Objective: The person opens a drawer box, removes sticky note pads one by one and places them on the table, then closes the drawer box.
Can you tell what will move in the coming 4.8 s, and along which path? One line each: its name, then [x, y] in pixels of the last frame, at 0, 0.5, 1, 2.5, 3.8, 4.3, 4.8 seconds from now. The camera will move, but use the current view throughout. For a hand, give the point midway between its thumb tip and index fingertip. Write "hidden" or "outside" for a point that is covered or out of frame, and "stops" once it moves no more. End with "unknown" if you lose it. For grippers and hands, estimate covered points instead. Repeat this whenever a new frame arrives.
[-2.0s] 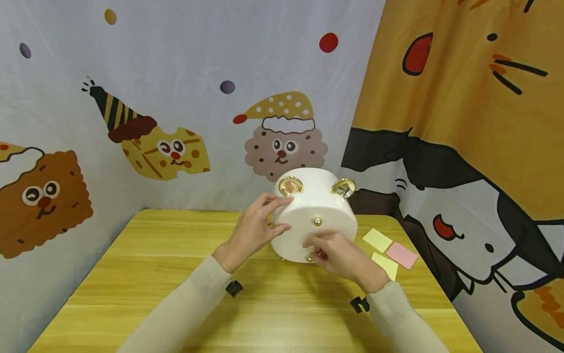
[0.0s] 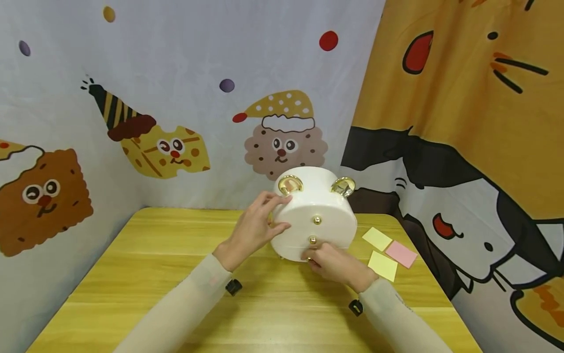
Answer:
white drawer with gold knob: [302, 254] [302, 255] [301, 256] [306, 264] [311, 273] [312, 277] [313, 280]
right hand: [310, 263] [311, 268] [310, 270] [312, 283] [318, 298] [317, 301] [315, 305]

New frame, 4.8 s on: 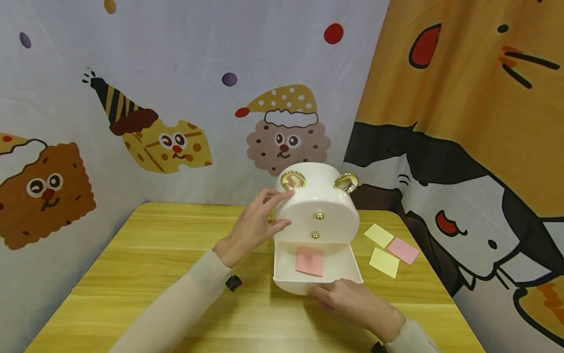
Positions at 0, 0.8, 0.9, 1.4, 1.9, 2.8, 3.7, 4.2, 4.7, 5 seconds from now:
white drawer with gold knob: [315, 277] [315, 282] [315, 282] [315, 284] [316, 285] stops
right hand: [317, 301] [316, 310] [317, 311] [319, 315] [319, 319] [315, 306] [313, 279] [310, 277] stops

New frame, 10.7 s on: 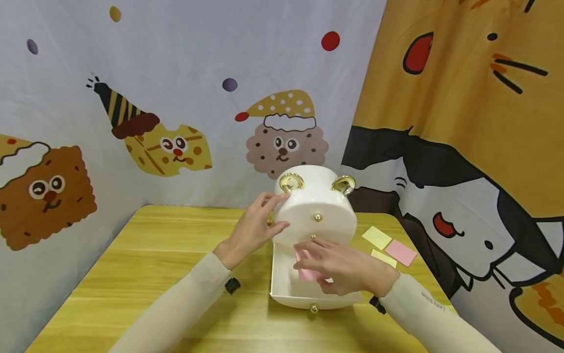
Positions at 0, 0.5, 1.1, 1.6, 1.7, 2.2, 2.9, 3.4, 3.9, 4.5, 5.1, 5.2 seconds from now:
pink sticky note pad: [308, 269] [316, 267] [327, 263] [338, 259] [340, 258] [349, 257] [358, 255] [368, 255] [380, 256] [395, 265] [407, 273] [407, 275]
right hand: [310, 277] [318, 275] [329, 271] [339, 267] [341, 267] [350, 265] [357, 263] [367, 260] [378, 259] [392, 268] [405, 280] [406, 282]

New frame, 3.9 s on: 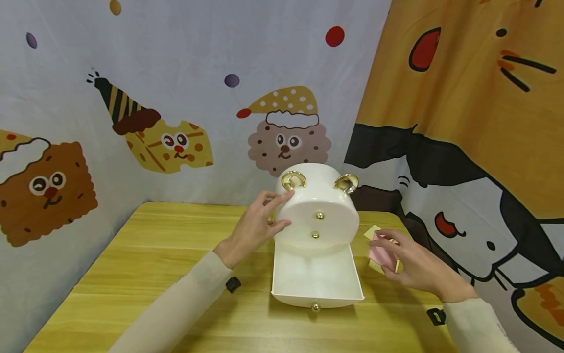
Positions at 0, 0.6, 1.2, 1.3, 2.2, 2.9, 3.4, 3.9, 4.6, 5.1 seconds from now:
pink sticky note pad: [382, 256] [398, 264] [410, 273] [411, 274] [408, 282] [407, 281] [406, 279] [411, 281] stops
right hand: [380, 258] [395, 268] [407, 279] [408, 282] [409, 290] [407, 288] [401, 279] [386, 268] [370, 261] [360, 262]

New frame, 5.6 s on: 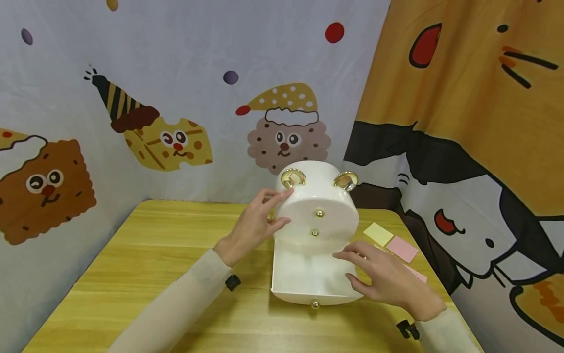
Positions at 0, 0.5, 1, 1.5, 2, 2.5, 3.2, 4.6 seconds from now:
white drawer with gold knob: [316, 277] [316, 277] [316, 277] [316, 277] [315, 277] [315, 277] [315, 271] [314, 257]
right hand: [343, 269] [329, 283] [320, 301] [317, 309] [317, 312] [321, 313] [318, 300] [315, 274]

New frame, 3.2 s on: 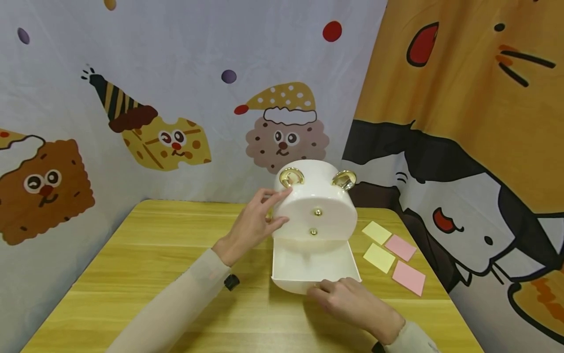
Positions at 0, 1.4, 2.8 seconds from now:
white drawer with gold knob: [314, 270] [312, 255] [308, 248]
right hand: [317, 299] [313, 273] [310, 258]

